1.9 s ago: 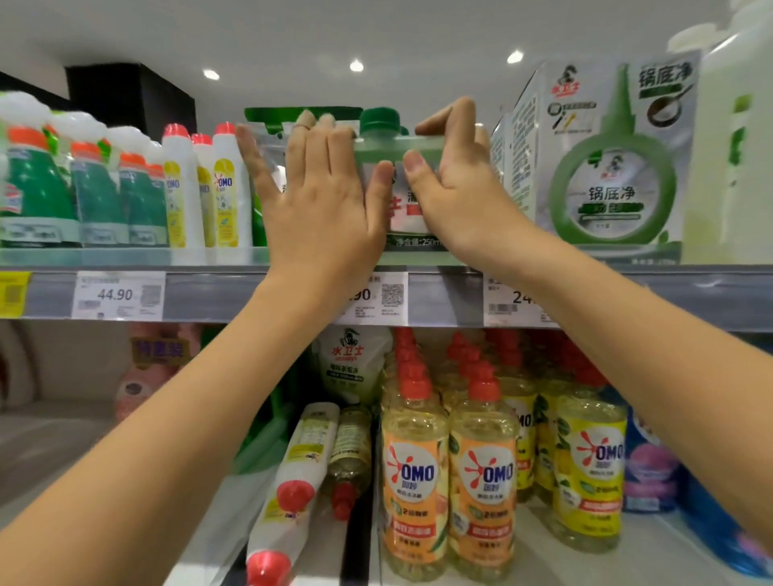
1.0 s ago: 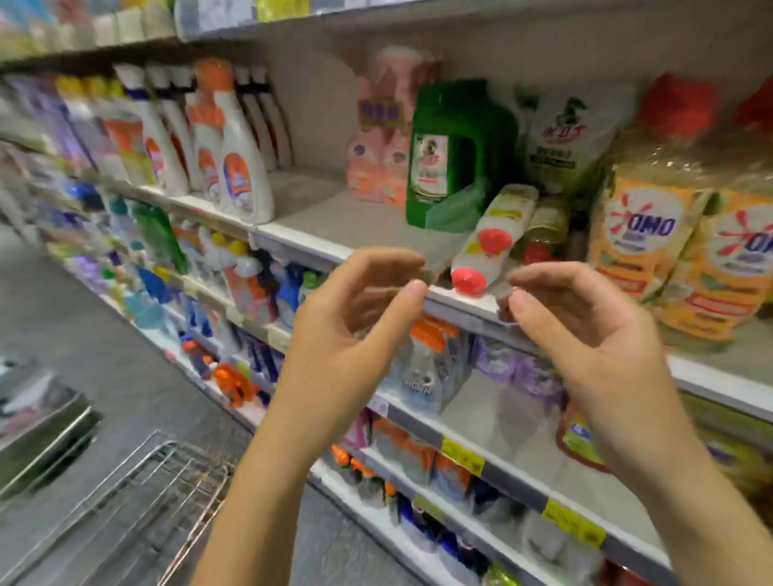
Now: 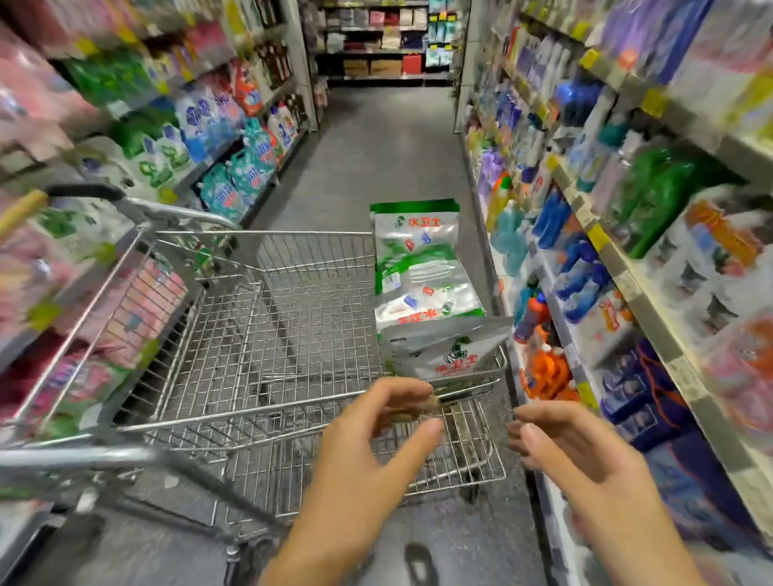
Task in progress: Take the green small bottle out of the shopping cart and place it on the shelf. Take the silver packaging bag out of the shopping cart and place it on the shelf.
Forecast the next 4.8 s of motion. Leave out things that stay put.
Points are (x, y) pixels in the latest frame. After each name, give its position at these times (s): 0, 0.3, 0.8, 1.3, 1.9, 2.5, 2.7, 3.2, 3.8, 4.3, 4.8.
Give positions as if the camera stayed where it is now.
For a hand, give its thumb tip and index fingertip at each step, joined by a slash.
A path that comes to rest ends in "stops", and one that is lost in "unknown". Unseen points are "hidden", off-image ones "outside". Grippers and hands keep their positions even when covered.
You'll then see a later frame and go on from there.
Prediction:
silver bag with green edges: (423, 290) (423, 290) (423, 290) (424, 289) (390, 211) (356, 127) (353, 133) (480, 155) hidden hidden hidden
left hand: (448, 432)/(444, 399) (446, 331)/(445, 308) (441, 308)/(430, 302) (392, 317)/(386, 317) (284, 170)/(324, 192) (309, 161)/(329, 174) (293, 154)/(317, 161) (400, 144)/(413, 150) unknown
right hand: (527, 444)/(512, 416) (470, 320)/(471, 302) (438, 279)/(432, 279) (451, 292)/(441, 274) (431, 187)/(426, 176) (401, 43)/(392, 58) (421, 124)/(416, 119) (554, 180)/(527, 175) unknown

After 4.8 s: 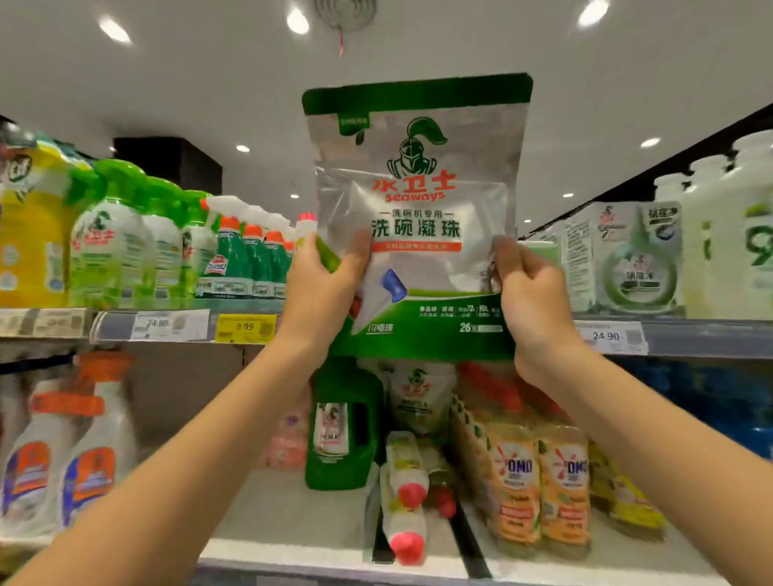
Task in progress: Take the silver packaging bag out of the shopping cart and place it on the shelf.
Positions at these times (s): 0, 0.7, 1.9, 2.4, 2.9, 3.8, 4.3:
silver bag with green edges: (418, 224) (384, 214) (392, 250) (390, 254) (388, 259) hidden hidden
left hand: (370, 226)/(359, 239) (338, 209)/(328, 221) (378, 306)/(376, 302) unknown
right hand: (497, 233)/(471, 258) (401, 273)/(439, 233) (389, 305)/(390, 289) unknown

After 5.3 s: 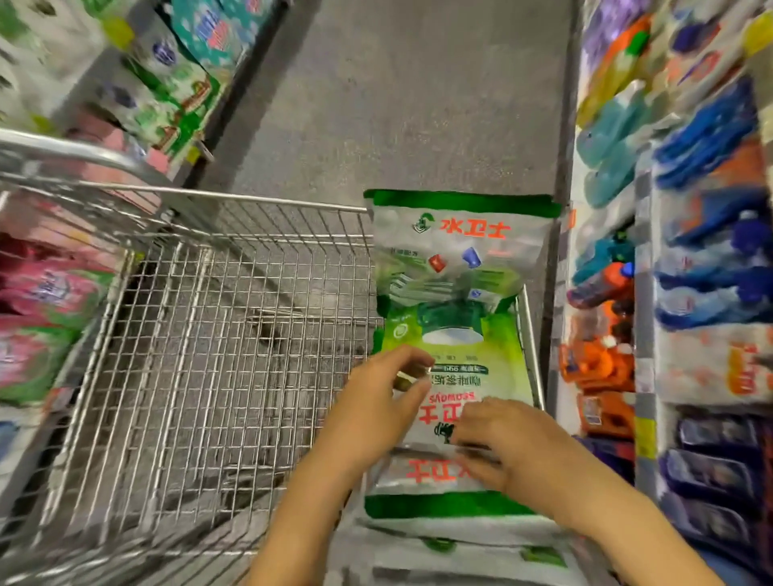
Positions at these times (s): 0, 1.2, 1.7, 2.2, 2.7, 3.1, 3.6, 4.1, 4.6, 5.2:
white and green pouch with cup picture: (453, 375) (438, 191) (424, 151) hidden hidden hidden hidden hidden hidden hidden
left hand: (429, 374)/(438, 357) (338, 211)/(349, 180) unknown
right hand: (437, 451)/(431, 438) (522, 347)/(536, 222) (469, 404)/(573, 303) unknown

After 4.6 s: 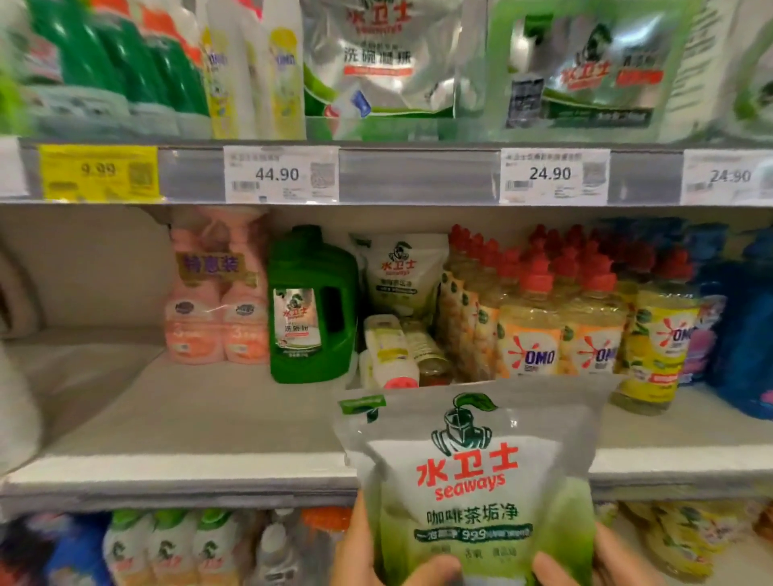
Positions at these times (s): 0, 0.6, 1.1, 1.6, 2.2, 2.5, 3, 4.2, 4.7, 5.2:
white and green pouch with cup picture: (473, 501) (206, 393) (201, 351) (257, 329) (247, 336) stops
white OMO bottle with red cap: (389, 350) (389, 350) (389, 350) (389, 350) (385, 352) (409, 360) (408, 333) outside outside (215, 32)
left hand: outside/(394, 463) (202, 470)/(177, 441) (189, 377)/(153, 353) (244, 353)/(214, 315) (334, 362)/(348, 362) (386, 405)/(403, 336) (416, 343)/(408, 309) outside outside outside
right hand: (523, 583)/(521, 523) (458, 439)/(450, 398) (396, 428)/(408, 400) (392, 419)/(410, 367) (379, 382)/(400, 345) (400, 386)/(423, 373) (413, 347)/(420, 306) outside outside outside

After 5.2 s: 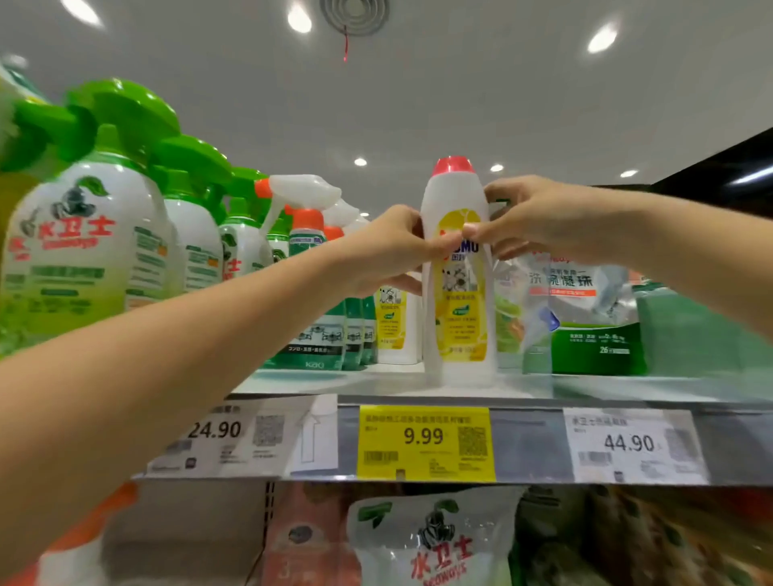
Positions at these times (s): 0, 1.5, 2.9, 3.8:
white OMO bottle with red cap: (458, 272) (453, 291) hidden hidden
left hand: (466, 235)/(458, 242) (471, 255)/(449, 253) outside outside
right hand: (455, 238)/(451, 221) (491, 239)/(487, 247) outside outside/(652, 563)

